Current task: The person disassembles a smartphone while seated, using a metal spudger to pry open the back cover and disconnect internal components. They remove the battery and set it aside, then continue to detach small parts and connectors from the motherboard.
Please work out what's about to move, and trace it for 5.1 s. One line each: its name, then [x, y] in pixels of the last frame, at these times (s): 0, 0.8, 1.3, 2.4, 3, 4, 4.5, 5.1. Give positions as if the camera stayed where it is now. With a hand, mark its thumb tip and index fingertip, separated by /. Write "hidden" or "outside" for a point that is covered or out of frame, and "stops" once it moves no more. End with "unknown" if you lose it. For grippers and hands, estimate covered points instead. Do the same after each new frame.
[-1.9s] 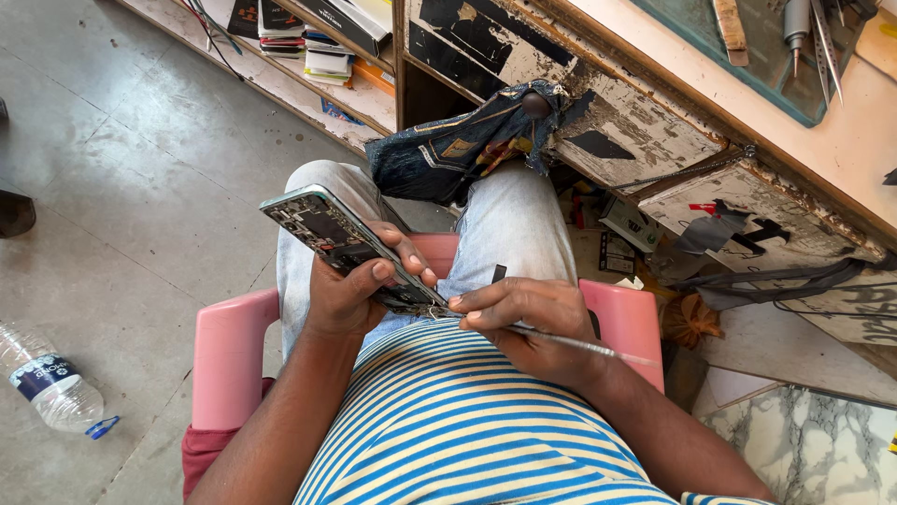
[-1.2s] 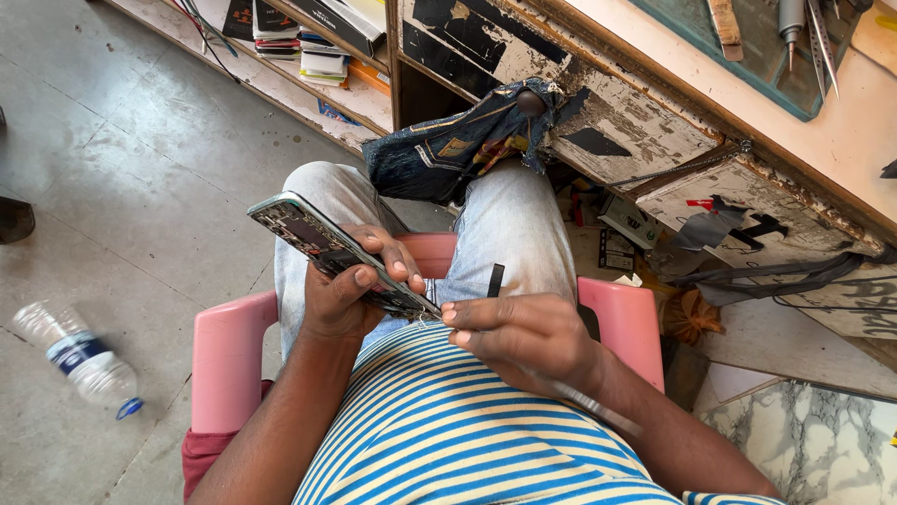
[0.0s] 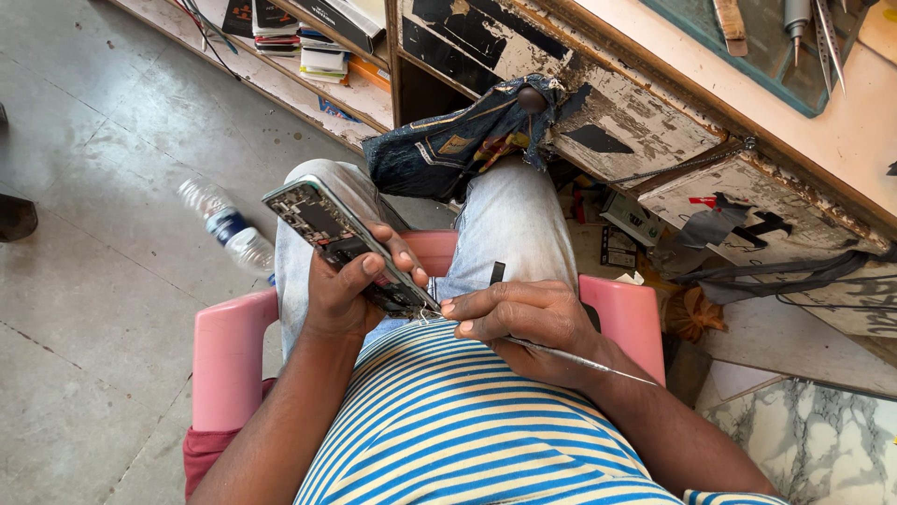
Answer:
opened smartphone: [350, 250] [367, 233] [385, 230] [407, 254] [419, 256] [402, 257] [399, 253] [410, 246]
thin metal spudger: [554, 352] [527, 323] [497, 320] [486, 284] [485, 280] [495, 289] [503, 292] [499, 283]
left hand: [376, 263]/[385, 233] [378, 231]/[370, 172] [405, 221]/[341, 165] [428, 246]/[392, 158] [445, 249]/[399, 161] [420, 272]/[361, 145] [433, 272]/[348, 150] [441, 254]/[365, 145]
right hand: [467, 336]/[468, 333] [465, 287]/[448, 260] [442, 311]/[430, 276] [436, 309]/[417, 255] [443, 302]/[425, 251] [442, 311]/[446, 246] [444, 311]/[458, 241] [451, 296]/[449, 238]

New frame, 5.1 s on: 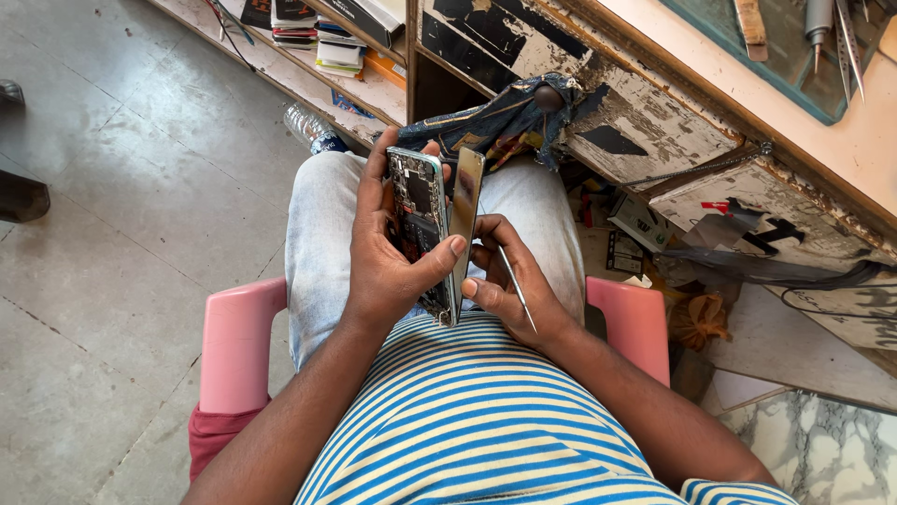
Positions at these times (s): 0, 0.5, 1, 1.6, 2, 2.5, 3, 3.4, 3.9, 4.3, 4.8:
opened smartphone: [426, 236] [423, 236] [426, 234] [424, 231] [417, 227] [415, 229] [401, 218] [407, 216] [443, 336] [442, 299] [454, 294]
thin metal spudger: [512, 276] [512, 275] [511, 273] [504, 271] [503, 275] [503, 275] [502, 292] [524, 291] [601, 291] [642, 259] [545, 265]
left hand: [457, 244]/[388, 135] [457, 237]/[385, 139] [456, 229]/[392, 142] [453, 224]/[385, 151] [446, 217]/[373, 149] [445, 216]/[370, 152] [423, 204]/[345, 156] [374, 188]/[336, 158] [424, 262]/[489, 287] [410, 228]/[484, 216] [422, 242]/[477, 191]
right hand: [465, 287]/[464, 231] [472, 285]/[463, 231] [474, 275]/[457, 234] [465, 279]/[445, 230] [469, 297]/[443, 233] [465, 293]/[442, 234] [449, 294]/[441, 235] [471, 285]/[457, 223] [528, 277]/[490, 248] [607, 209]/[566, 177] [475, 247]/[494, 206]

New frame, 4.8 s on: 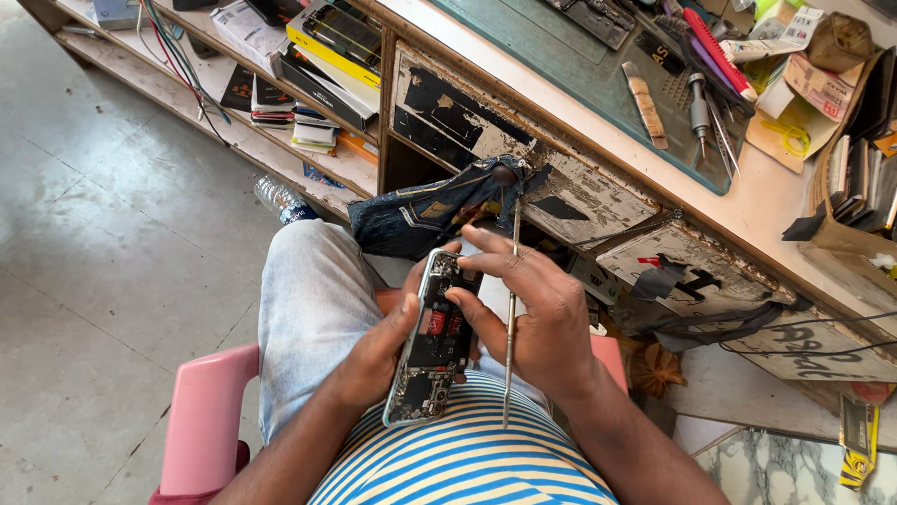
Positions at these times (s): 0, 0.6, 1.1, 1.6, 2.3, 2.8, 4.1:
thin metal spudger: [512, 309] [510, 305] [508, 301] [512, 299] [517, 298] [509, 290] [518, 288]
left hand: [406, 292]/[451, 248] [425, 300]/[447, 252] [416, 295]/[446, 251] [410, 287]/[449, 252] [413, 287]/[458, 251] [409, 281]/[458, 261] [413, 278]/[473, 291]
right hand: [452, 296]/[468, 260] [457, 292]/[463, 252] [457, 292]/[465, 258] [459, 289]/[469, 263] [470, 282]/[478, 268] [471, 279]/[459, 258] [479, 279]/[472, 268]

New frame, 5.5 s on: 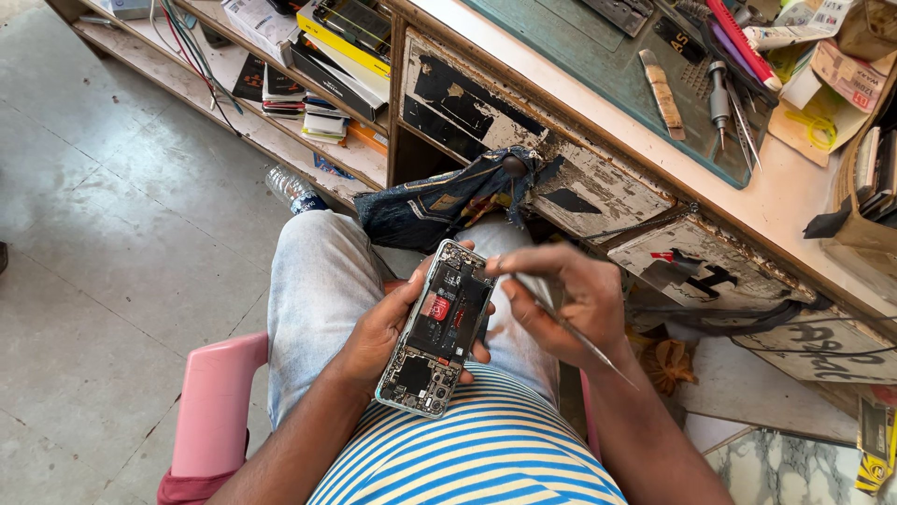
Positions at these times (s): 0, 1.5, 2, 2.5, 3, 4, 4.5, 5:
thin metal spudger: [563, 323] [521, 336] [547, 319] [569, 317] [581, 280] [581, 265] [588, 293] [587, 308]
left hand: [415, 268]/[466, 255] [408, 273]/[455, 244] [407, 274]/[454, 244] [414, 278]/[462, 246] [417, 277]/[465, 248] [426, 280]/[476, 255] stops
right hand: [509, 282]/[507, 263] [482, 314]/[474, 299] [496, 302]/[505, 290] [503, 291]/[505, 277] [516, 277]/[516, 267] [526, 268]/[526, 263] [517, 280]/[521, 271] [509, 286]/[519, 278]

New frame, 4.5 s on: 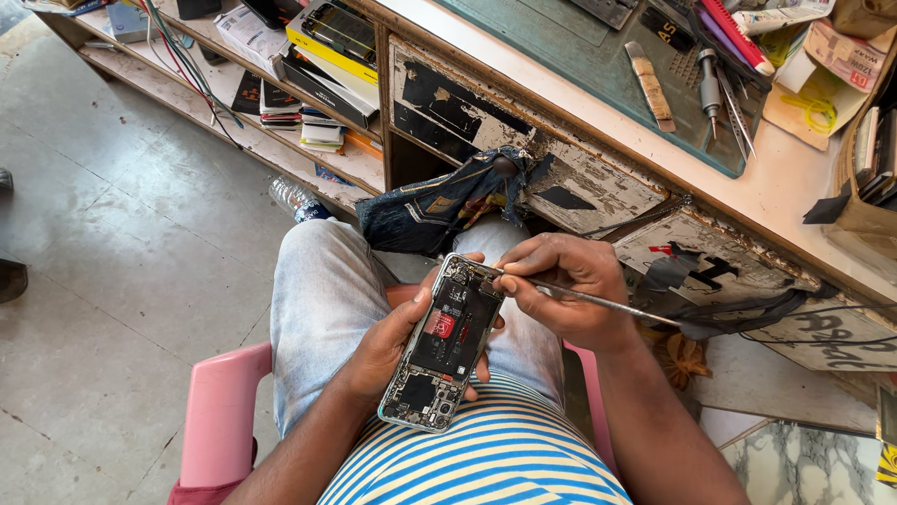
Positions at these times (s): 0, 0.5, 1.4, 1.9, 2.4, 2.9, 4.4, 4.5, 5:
opened smartphone: [442, 342] [442, 347] [439, 348] [441, 351] [440, 347] [434, 340] [425, 385] stops
thin metal spudger: [577, 295] [576, 311] [577, 311] [586, 314] [604, 296] [705, 57] [671, 73] stops
metal tweezers: [737, 111] [737, 111] [737, 111] [737, 111] [737, 111] hidden [532, 269] [529, 272] [517, 269]
left hand: [420, 284]/[468, 258] [421, 290]/[467, 260] [422, 289]/[471, 264] [425, 294]/[474, 264] [421, 293]/[469, 260] [412, 276]/[462, 250] [426, 325]/[480, 318] [423, 325]/[479, 320] [426, 323]/[483, 364]
right hand: [509, 284]/[513, 274] [501, 290]/[510, 282] [499, 292]/[512, 280] [506, 295]/[514, 281] [518, 278]/[520, 262] [714, 98]/[722, 85] [499, 297]/[508, 274] [492, 300]/[501, 277] [483, 301]/[494, 279]

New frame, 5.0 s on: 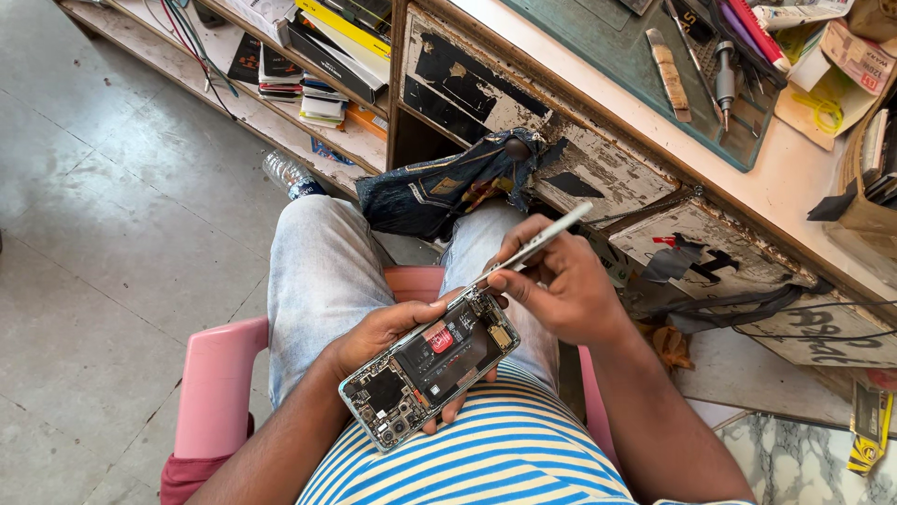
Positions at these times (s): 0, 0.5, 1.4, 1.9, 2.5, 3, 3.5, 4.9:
metal tweezers: [533, 247] [525, 251] [523, 245] [517, 247] [512, 246] [516, 247] [521, 249] [574, 247]
left hand: [431, 301]/[487, 343] [442, 305]/[489, 345] [442, 303]/[485, 347] [452, 304]/[488, 356] [462, 302]/[491, 354] [462, 302]/[495, 344] [456, 302]/[489, 361] [456, 318]/[505, 309]
right hand: [493, 279]/[504, 258] [505, 279]/[508, 261] [505, 271]/[508, 256] [510, 264]/[508, 248] [507, 260]/[505, 247] [509, 269]/[507, 254] [514, 265]/[512, 251] [557, 265]/[556, 249]

